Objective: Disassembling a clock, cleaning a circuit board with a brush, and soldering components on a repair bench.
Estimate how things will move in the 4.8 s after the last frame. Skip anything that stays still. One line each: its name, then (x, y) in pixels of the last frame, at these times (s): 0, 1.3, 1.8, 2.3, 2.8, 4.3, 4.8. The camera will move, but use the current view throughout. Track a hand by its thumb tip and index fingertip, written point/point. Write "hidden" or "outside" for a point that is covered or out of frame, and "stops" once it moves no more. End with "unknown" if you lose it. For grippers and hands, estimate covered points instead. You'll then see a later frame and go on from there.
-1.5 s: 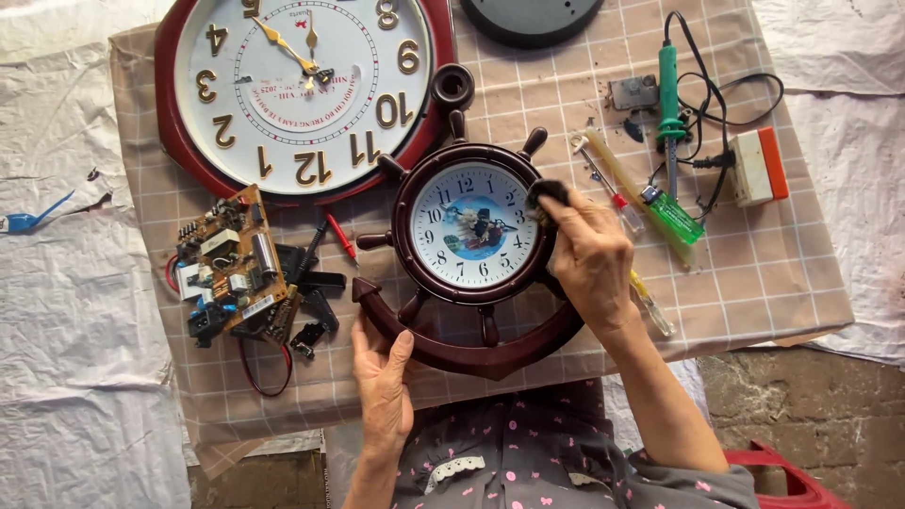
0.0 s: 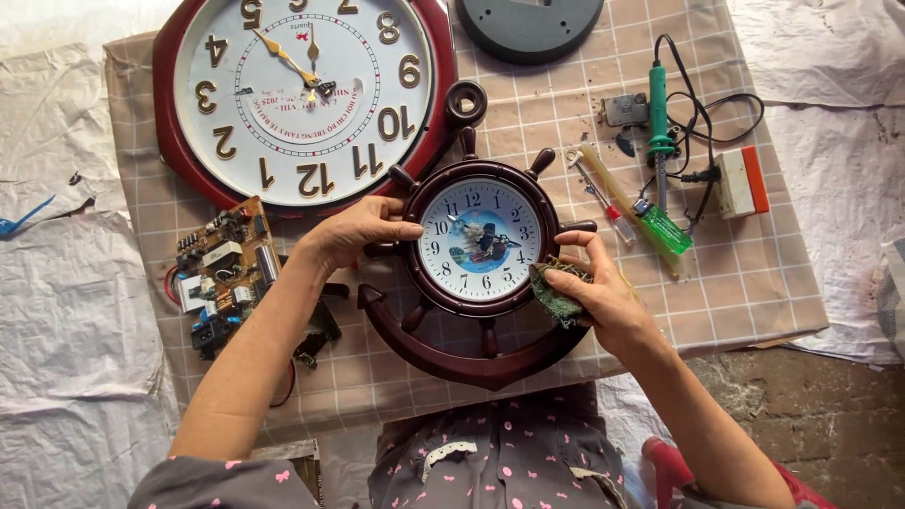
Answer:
anchor-shaped ship wheel clock: (479, 250) (549, 60) (543, 41) (545, 34) (541, 116) stops
dark green cleaning rag: (559, 290) (644, 76) (624, 58) (646, 70) (576, 327) (588, 326) (677, 313)
square circuit board with heatsink: (226, 276) (226, 276) (226, 276) (226, 276) (226, 276) (290, 297) (478, 277)
left hand: (435, 236)/(430, 221) (498, 7)/(495, 15) outside outside (103, 327)/(98, 291) (235, 375)/(220, 344) (434, 316)/(428, 292)
right hand: (547, 272)/(561, 236) (646, 53)/(653, 42) (626, 34)/(636, 26) (650, 51)/(658, 24) (580, 305)/(570, 294) (604, 314)/(593, 298) (688, 323)/(703, 298)

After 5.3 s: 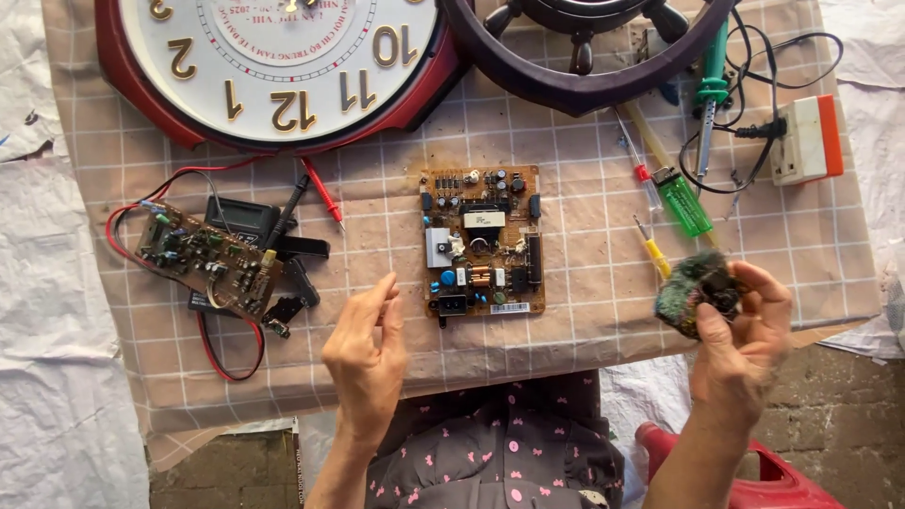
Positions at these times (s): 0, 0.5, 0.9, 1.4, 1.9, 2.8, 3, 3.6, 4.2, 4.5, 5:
dark green cleaning rag: (696, 294) (579, 267) (538, 265) (575, 246) (536, 170) (518, 311) (563, 313) (494, 326) (543, 294) (546, 217) (525, 209)
left hand: (398, 304)/(390, 280) (449, 310)/(430, 274) (465, 314)/(447, 288) (463, 312)/(446, 289) (465, 311)/(447, 291) (450, 320)/(441, 286) (450, 324)/(438, 286) (439, 323)/(435, 285) (448, 324)/(446, 288) stops
right hand: (701, 308)/(741, 272) (580, 266)/(591, 236) (529, 263)/(532, 251) (573, 241)/(578, 231) (523, 161)/(528, 154) (515, 319)/(509, 312) (556, 317)/(553, 311) (498, 335)/(490, 319) (534, 301)/(532, 290) (540, 216)/(540, 203) (523, 219)/(512, 203)

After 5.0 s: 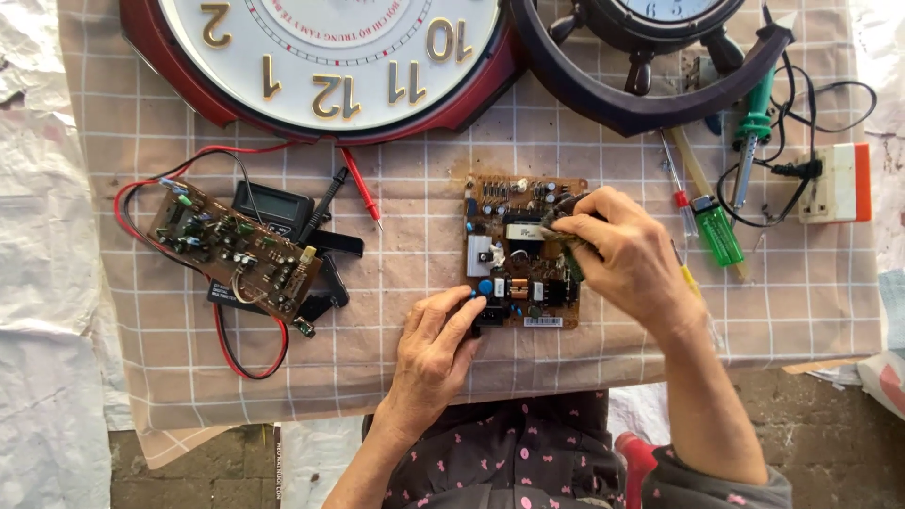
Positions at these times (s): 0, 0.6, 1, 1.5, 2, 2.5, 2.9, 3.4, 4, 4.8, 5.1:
dark green cleaning rag: (571, 226) (494, 151) (548, 147) (552, 163) (616, 197) (611, 221) (604, 246) (588, 317) (605, 252) (681, 207) (630, 194)
right hand: (568, 235)/(559, 219) (509, 152)/(489, 157) (573, 148)/(546, 170) (576, 153)/(538, 171) (629, 199)/(602, 200) (614, 244)/(595, 229) (612, 264)/(593, 254) (597, 334)/(577, 335) (614, 273)/(578, 265) (700, 218)/(677, 195) (592, 265)/(640, 203)

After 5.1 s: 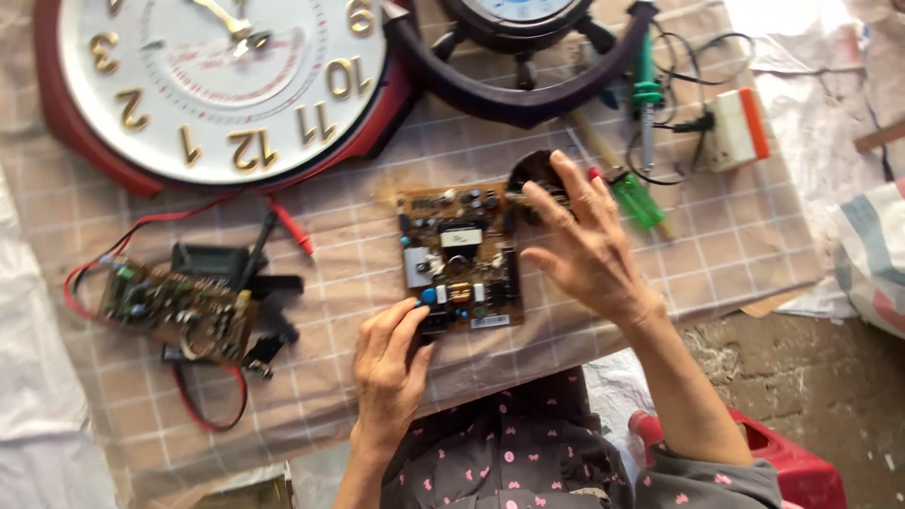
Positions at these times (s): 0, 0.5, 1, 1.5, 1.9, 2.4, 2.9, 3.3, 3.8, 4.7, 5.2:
dark green cleaning rag: (534, 181) (561, 177) stops
clear screwdriver with red collar: (594, 174) (606, 200) (663, 188) (490, 268) (483, 269) (456, 269) (456, 265) (456, 262) (444, 267) stops
left hand: (429, 335)/(422, 308) (431, 337)/(424, 306) (430, 338)/(418, 306) (427, 335)/(416, 306) (428, 335)/(417, 308) (438, 339)/(417, 307) (472, 290)/(458, 255) (469, 264)/(478, 249) (479, 268)/(465, 262) (478, 279)/(489, 260) (478, 275)/(476, 265)
right hand: (518, 255)/(531, 188) (602, 209)/(617, 203) (689, 212)/(707, 226) (530, 269)/(526, 258) (521, 270)/(517, 259) (497, 268)/(486, 260) (440, 262)/(502, 273) (462, 256)/(470, 246) (457, 268)/(488, 255) (470, 269)/(484, 256) (471, 294)/(477, 236)

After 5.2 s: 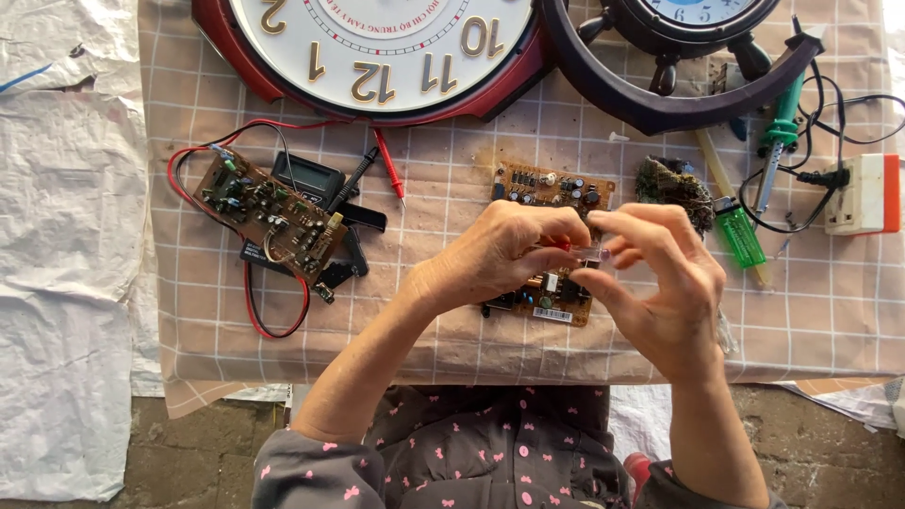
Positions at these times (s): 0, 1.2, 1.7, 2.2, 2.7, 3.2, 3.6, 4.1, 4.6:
left hand: (581, 262)/(579, 251) (583, 273)/(585, 241) (573, 262)/(588, 253) (408, 288)/(415, 279) (406, 292)/(411, 282) (396, 301)/(397, 310) (405, 285)/(408, 284) (403, 294)/(410, 295) (406, 294)/(412, 292)
right hand: (573, 277)/(598, 222) (572, 260)/(597, 255) (582, 260)/(581, 251) (584, 249)/(589, 238) (572, 265)/(582, 234) (560, 266)/(572, 237) (584, 231)/(599, 233) (577, 226)/(587, 212) (576, 245)/(590, 232)

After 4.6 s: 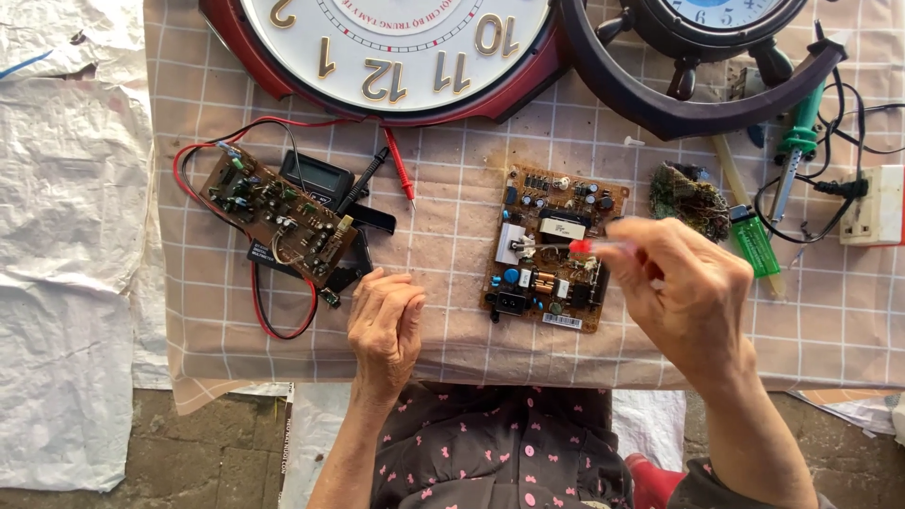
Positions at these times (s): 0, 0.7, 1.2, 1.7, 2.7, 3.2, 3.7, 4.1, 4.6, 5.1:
clear screwdriver with red collar: (580, 247) (585, 252) (577, 260) (576, 262) (574, 265) (573, 260) (572, 260) (579, 257) stops
left hand: (419, 297)/(424, 295) (417, 298)/(424, 297) (427, 299)/(430, 291) (586, 273)/(584, 261) (587, 274)/(582, 262) (591, 283)/(587, 252) (570, 258)/(578, 253) (578, 259)/(590, 254) (573, 270)/(586, 259) (504, 238)/(511, 198)
right hand: (597, 254)/(611, 240) (608, 252)/(623, 247) (598, 269)/(646, 300) (596, 280)/(591, 256) (582, 291)/(590, 253) (573, 277)/(605, 263) (592, 278)/(593, 255) (588, 292)/(607, 244) (584, 276)/(605, 267) (602, 270)/(615, 260)

